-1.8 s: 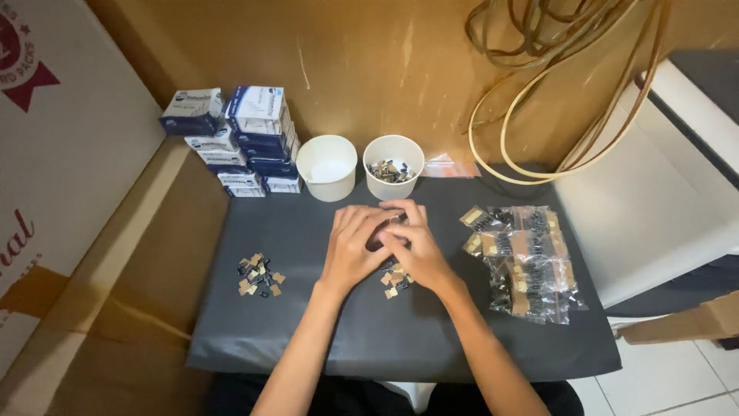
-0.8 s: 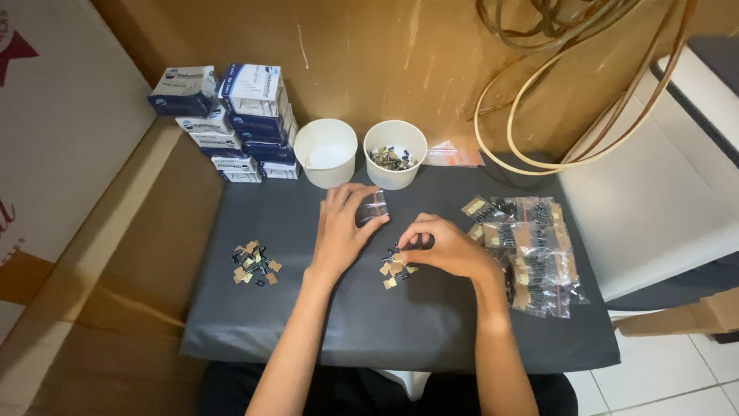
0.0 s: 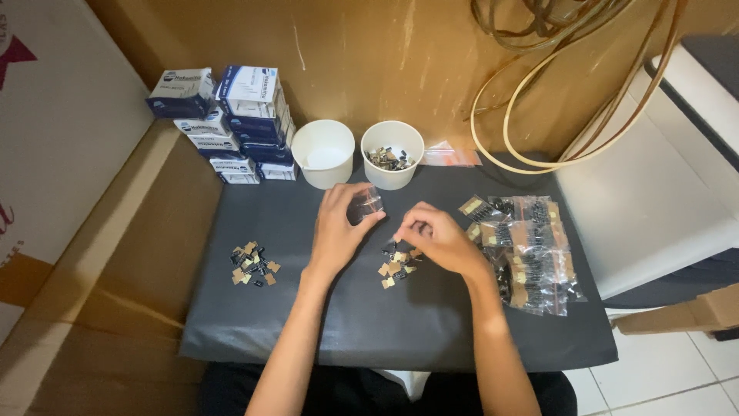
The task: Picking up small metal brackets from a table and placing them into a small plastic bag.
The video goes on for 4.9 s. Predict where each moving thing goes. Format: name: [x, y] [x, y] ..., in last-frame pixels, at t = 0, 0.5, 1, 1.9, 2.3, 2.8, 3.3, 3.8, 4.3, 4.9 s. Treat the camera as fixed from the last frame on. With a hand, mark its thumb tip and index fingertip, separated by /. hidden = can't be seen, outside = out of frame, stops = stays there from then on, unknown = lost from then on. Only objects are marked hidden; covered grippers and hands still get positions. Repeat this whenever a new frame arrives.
small bracket with tan tab: [396, 243] [394, 225] [399, 217] [388, 209] [379, 216] hidden hidden hidden hidden hidden
small bracket with tan tab: hidden hidden hidden hidden hidden hidden hidden hidden [386, 257] [387, 206]
left hand: [385, 214]/[371, 188] [390, 214]/[380, 188] [394, 218]/[381, 188] [397, 226]/[387, 194] [399, 224]/[388, 192] [397, 221]/[386, 191] [394, 220]/[381, 187] [393, 219]/[377, 183] [390, 215]/[374, 185] [392, 220]/[377, 188]
right hand: [398, 231]/[399, 239] [399, 229]/[398, 232] [396, 234]/[388, 209] [400, 206]/[409, 207] [397, 209]/[398, 208] [399, 207]/[387, 212] [425, 205]/[409, 198] [410, 230]/[402, 227] [386, 260]/[390, 252] [405, 211]/[400, 209]

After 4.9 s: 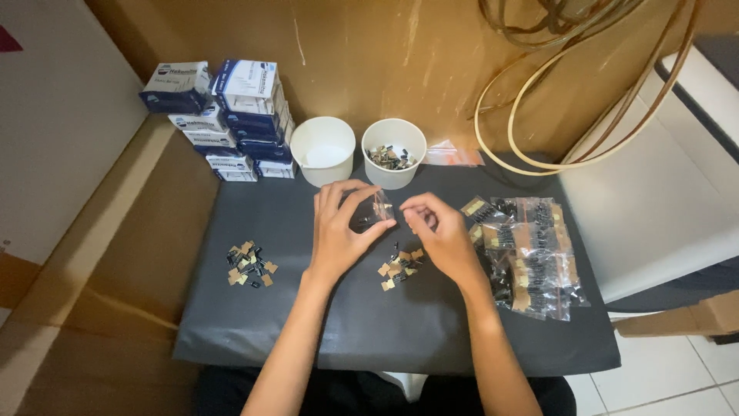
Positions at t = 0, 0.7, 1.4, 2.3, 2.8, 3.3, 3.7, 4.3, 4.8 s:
small bracket with gold tab: hidden hidden hidden hidden hidden hidden [396, 247] [388, 223] [389, 207]
left hand: [395, 222]/[380, 188] [400, 226]/[389, 194] [400, 227]/[391, 194] [393, 221]/[389, 193] [393, 220]/[388, 192] [393, 219]/[381, 190] [384, 212]/[367, 183] [382, 211]/[367, 182] [392, 220]/[378, 189]
right hand: [408, 212]/[402, 210] [397, 213]/[398, 209] [397, 213]/[396, 214] [388, 222]/[380, 216] [385, 224]/[377, 217] [399, 212]/[392, 201] [406, 243]/[394, 242] [406, 222]/[400, 217] [407, 206]/[402, 201]

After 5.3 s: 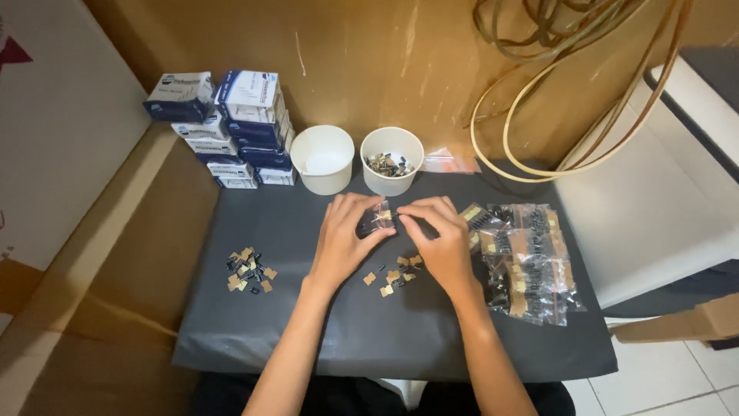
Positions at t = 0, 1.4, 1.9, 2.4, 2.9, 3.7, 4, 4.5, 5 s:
small clear zip bag: [375, 218] [370, 212] [372, 214] [375, 215] [362, 207] [366, 210] [373, 215] stops
small bracket with tan tab: [371, 277] [371, 277] [371, 277] [371, 277] [368, 276] [397, 206] [386, 212] [379, 219] [371, 221]
left hand: [394, 233]/[383, 200] [389, 222]/[375, 193] [389, 225]/[382, 196] [393, 227]/[381, 195] [380, 214]/[364, 185] [386, 219]/[368, 188] [392, 227]/[378, 194] [402, 236]/[392, 201] [396, 229]/[384, 196]
right hand: [403, 213]/[398, 211] [391, 222]/[385, 217] [387, 223]/[379, 219] [405, 211]/[393, 204] [379, 270]/[374, 260] [415, 205]/[405, 200] [403, 212]/[402, 209] [397, 215]/[400, 214] [407, 212]/[398, 222]

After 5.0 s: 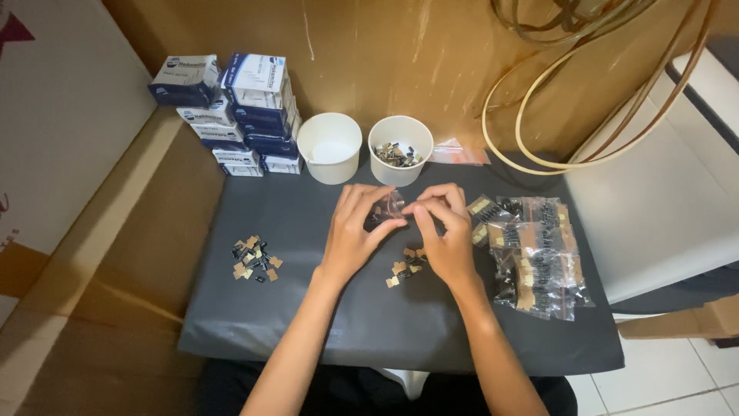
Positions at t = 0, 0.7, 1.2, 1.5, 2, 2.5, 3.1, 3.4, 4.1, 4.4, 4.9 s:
small bracket with tan tab: [409, 252] [409, 252] [409, 252] [409, 252] [405, 237] [399, 205] [392, 214] hidden hidden hidden hidden
right hand: [417, 204]/[407, 214] [406, 210]/[389, 210] [422, 202]/[412, 196] [422, 252]/[420, 245] [420, 247]/[417, 242] [414, 204]/[411, 200] [403, 208]/[404, 206] [399, 211]/[395, 208] [405, 212]/[386, 210] [402, 213]/[388, 213] [384, 216]/[391, 213]

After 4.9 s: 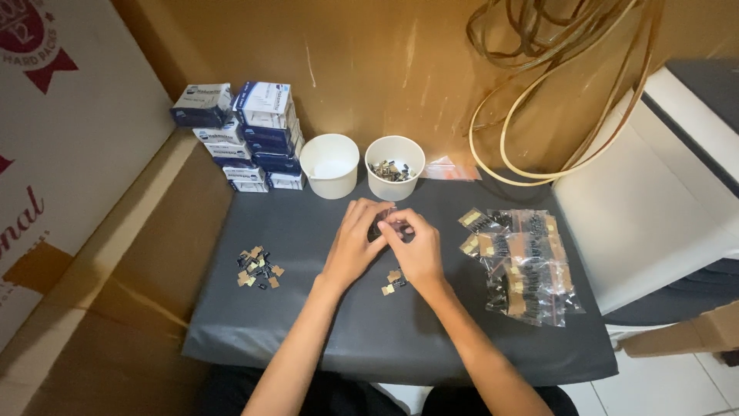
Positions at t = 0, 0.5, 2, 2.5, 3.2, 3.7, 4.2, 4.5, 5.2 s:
small clear zip bag: [382, 225] [393, 210] [397, 213] [397, 212] [381, 219] [372, 212] [376, 216] stops
small bracket with tan tab: [413, 261] [413, 261] [413, 261] [413, 261] [413, 261] [413, 261] [407, 260] [405, 251] [415, 226]
left hand: [396, 232]/[393, 207] [380, 213]/[376, 186] [381, 213]/[390, 212] [383, 216]/[384, 203] [395, 234]/[391, 202] [391, 220]/[378, 192] [392, 226]/[381, 197] stops
right hand: [379, 226]/[386, 223] [404, 213]/[408, 211] [403, 211]/[407, 206] [405, 210]/[407, 206] [398, 225]/[378, 214] [411, 234]/[395, 223] [404, 267]/[400, 264] [404, 256]/[404, 256] [416, 226]/[410, 223]

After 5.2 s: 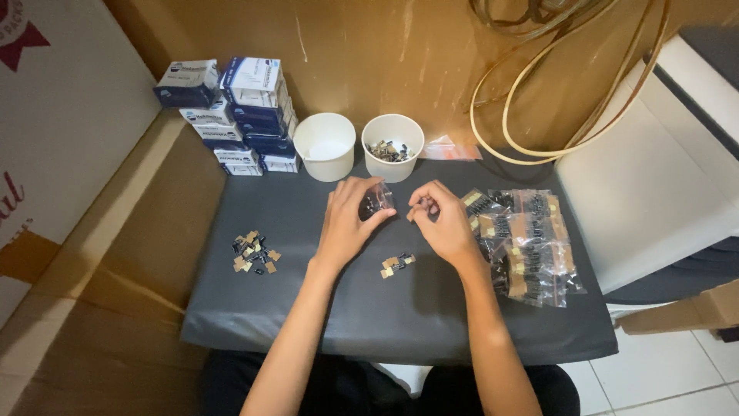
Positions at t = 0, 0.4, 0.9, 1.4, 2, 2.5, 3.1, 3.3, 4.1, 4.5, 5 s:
small clear zip bag: [376, 201] [380, 211] [382, 207] [383, 206] [388, 212] [385, 207] [383, 210] [383, 208] [376, 201] stops
small bracket with tan tab: [416, 209] [413, 212] [409, 216] [395, 200] [388, 212] hidden hidden hidden hidden hidden hidden
small tangled brackets with tan tabs: [390, 262] [390, 262] [390, 262] [390, 262] [390, 262] [390, 262] [390, 262] [390, 262] [389, 261] [385, 247] [386, 249]
left hand: [395, 212]/[382, 180] [400, 223]/[394, 190] [398, 219]/[389, 187] [399, 219]/[389, 187] [407, 224]/[400, 193] [401, 218]/[392, 187] [400, 217]/[395, 190] [401, 217]/[393, 190] [392, 210]/[378, 179] stops
right hand: [416, 209]/[410, 206] [403, 228]/[379, 204] [408, 225]/[393, 199] [411, 197]/[406, 194] [397, 205]/[399, 202] [401, 202]/[396, 209] [387, 212]/[388, 219] [394, 207]/[391, 209] [404, 262]/[403, 254] [401, 247]/[397, 245] [401, 245]/[399, 240]

